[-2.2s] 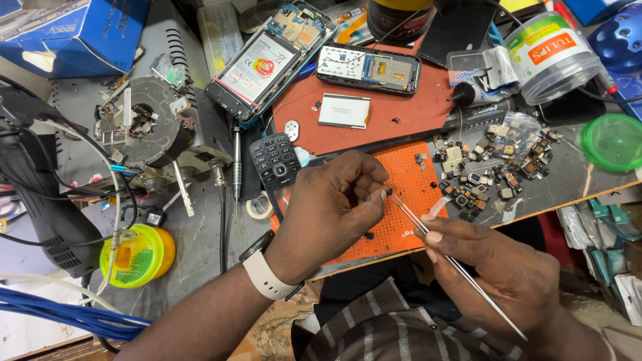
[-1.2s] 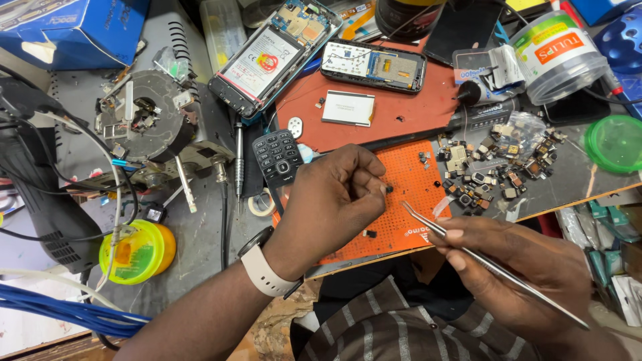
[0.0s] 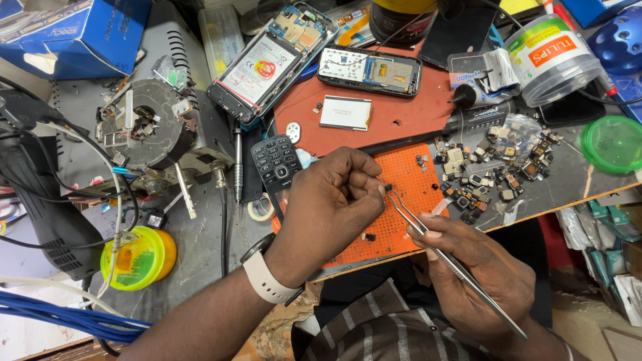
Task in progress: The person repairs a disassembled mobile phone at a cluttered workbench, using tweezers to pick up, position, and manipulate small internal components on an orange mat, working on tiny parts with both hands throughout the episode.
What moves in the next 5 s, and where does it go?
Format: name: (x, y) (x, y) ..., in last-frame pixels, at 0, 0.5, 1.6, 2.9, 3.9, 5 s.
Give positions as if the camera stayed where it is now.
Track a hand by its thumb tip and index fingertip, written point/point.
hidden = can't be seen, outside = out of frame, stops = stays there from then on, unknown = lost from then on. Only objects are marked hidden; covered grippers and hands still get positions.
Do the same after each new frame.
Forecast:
curved metal tweezers: (455, 266) (472, 270) (480, 268) (465, 268) (480, 258) (476, 272)
tiny black phone component: (388, 188) (404, 195) (412, 192) (408, 191) (408, 191) (395, 186)
left hand: (380, 189)/(376, 174) (396, 198)/(393, 185) (404, 195)/(398, 183) (404, 196)/(396, 184) (402, 196)/(398, 183) (387, 187)/(385, 176)
right hand: (429, 245)/(430, 230) (445, 252)/(447, 232) (451, 246)/(455, 228) (442, 252)/(442, 228) (451, 248)/(446, 229) (444, 252)/(442, 230)

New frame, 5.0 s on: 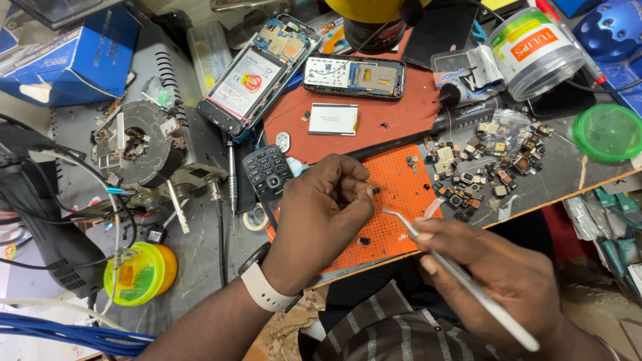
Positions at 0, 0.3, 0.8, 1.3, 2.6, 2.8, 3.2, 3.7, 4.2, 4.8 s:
curved metal tweezers: (464, 280) (477, 266) (451, 281) (447, 283) (455, 288) (463, 287) (462, 288) (466, 288) (465, 291) (429, 297)
tiny black phone component: (376, 191) (374, 192) (372, 196) (372, 200) (370, 209) (371, 213) (371, 215) (376, 221) (366, 206) (368, 205)
left hand: (368, 192)/(366, 180) (366, 194)/(363, 180) (364, 197)/(360, 184) (364, 202)/(361, 187) (363, 211)/(360, 200) (363, 215)/(362, 203) (362, 220)/(361, 206) (367, 223)/(366, 207) (357, 207)/(354, 194) (359, 209)/(356, 194)
right hand: (431, 260)/(427, 236) (447, 257)/(442, 232) (422, 261)/(426, 246) (418, 262)/(420, 245) (415, 262)/(411, 243) (415, 261)/(410, 242) (414, 261)/(402, 244) (407, 256)/(397, 240) (415, 261)/(403, 240) (390, 262)/(391, 228)

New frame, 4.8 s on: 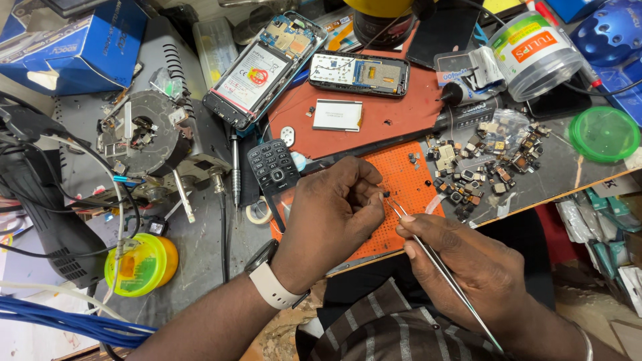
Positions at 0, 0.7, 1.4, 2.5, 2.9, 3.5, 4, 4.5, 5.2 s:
curved metal tweezers: (447, 277) (454, 269) (463, 264) (440, 281) (451, 278) (469, 262) (458, 265) (459, 265) (463, 259)
right hand: (409, 246)/(410, 214) (413, 244)/(410, 216) (418, 241)/(409, 215) (421, 265)/(400, 234) (425, 258)/(410, 228) (426, 243)/(418, 212) (417, 239)/(414, 208) (416, 236)/(410, 211) (424, 234)/(412, 208)

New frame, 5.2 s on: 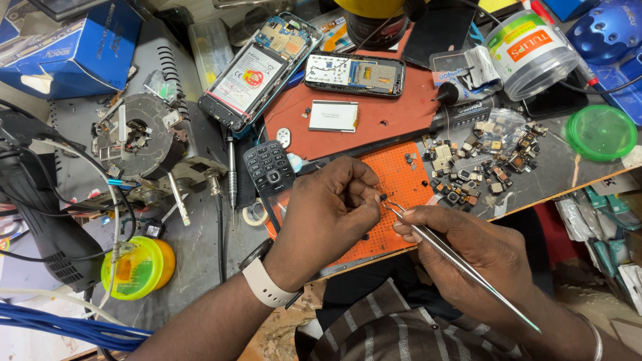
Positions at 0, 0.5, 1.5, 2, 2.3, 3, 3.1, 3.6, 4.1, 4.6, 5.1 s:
curved metal tweezers: (462, 266) (459, 269) (472, 261) (466, 265) (463, 271) (447, 288) (445, 288) (440, 289) (456, 285) (485, 264) (471, 269)
right hand: (422, 240)/(410, 212) (413, 239)/(406, 215) (420, 238)/(410, 214) (413, 240)/(404, 217) (413, 243)/(405, 221) (418, 261)/(398, 236) (420, 263)/(397, 236) (431, 269)/(401, 236) (430, 257)/(416, 229) (437, 250)/(425, 223) (424, 241)/(419, 216)

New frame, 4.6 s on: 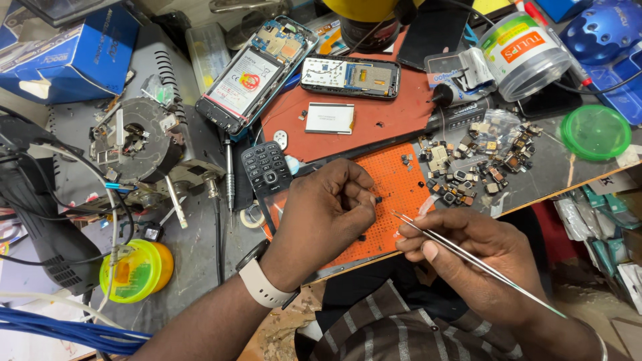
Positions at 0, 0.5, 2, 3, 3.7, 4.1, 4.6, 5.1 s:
curved metal tweezers: (480, 264) (466, 268) (459, 266) (466, 261) (455, 276) (441, 286) (426, 280) (480, 260)
right hand: (433, 250)/(420, 223) (419, 241)/(414, 216) (416, 238)/(412, 212) (409, 235)/(401, 214) (409, 245)/(396, 220) (410, 255)/(391, 229) (426, 265)/(396, 232) (429, 229)/(416, 211)

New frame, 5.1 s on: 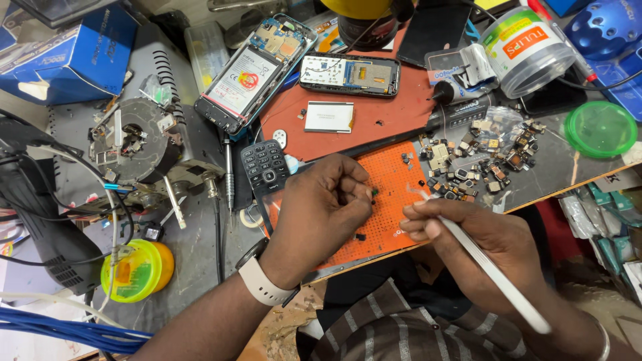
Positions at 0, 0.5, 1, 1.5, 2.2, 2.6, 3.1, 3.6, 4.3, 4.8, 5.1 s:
curved metal tweezers: (481, 260) (417, 232) (402, 229) (405, 129) (452, 128) (520, 218) (484, 228) (471, 233) (488, 225) (450, 241) (442, 238)
tiny black phone component: (374, 192) (354, 203) hidden hidden hidden hidden hidden hidden hidden hidden hidden
tiny silver and black phone component: (302, 113) (302, 113) (302, 113) (302, 113) hidden hidden (378, 179) (378, 180) (378, 174) (379, 168) (379, 168)
left hand: (367, 192)/(364, 182) (349, 204)/(343, 193) (351, 209)/(348, 203) (308, 144)/(299, 141) (295, 97)/(292, 96) (291, 105)/(289, 103) (371, 180)/(378, 174) (372, 183)/(379, 176) (372, 183)/(379, 169) (374, 172)/(382, 161) (375, 175)/(380, 157)
right hand: (431, 228)/(417, 210) (390, 211)/(390, 203) (382, 209)/(379, 202) (388, 109)/(389, 107) (413, 111)/(414, 94) (473, 189)/(457, 176) (440, 212)/(432, 189) (431, 220)/(426, 197) (438, 206)/(432, 184) (419, 218)/(418, 190) (412, 216)/(411, 189)

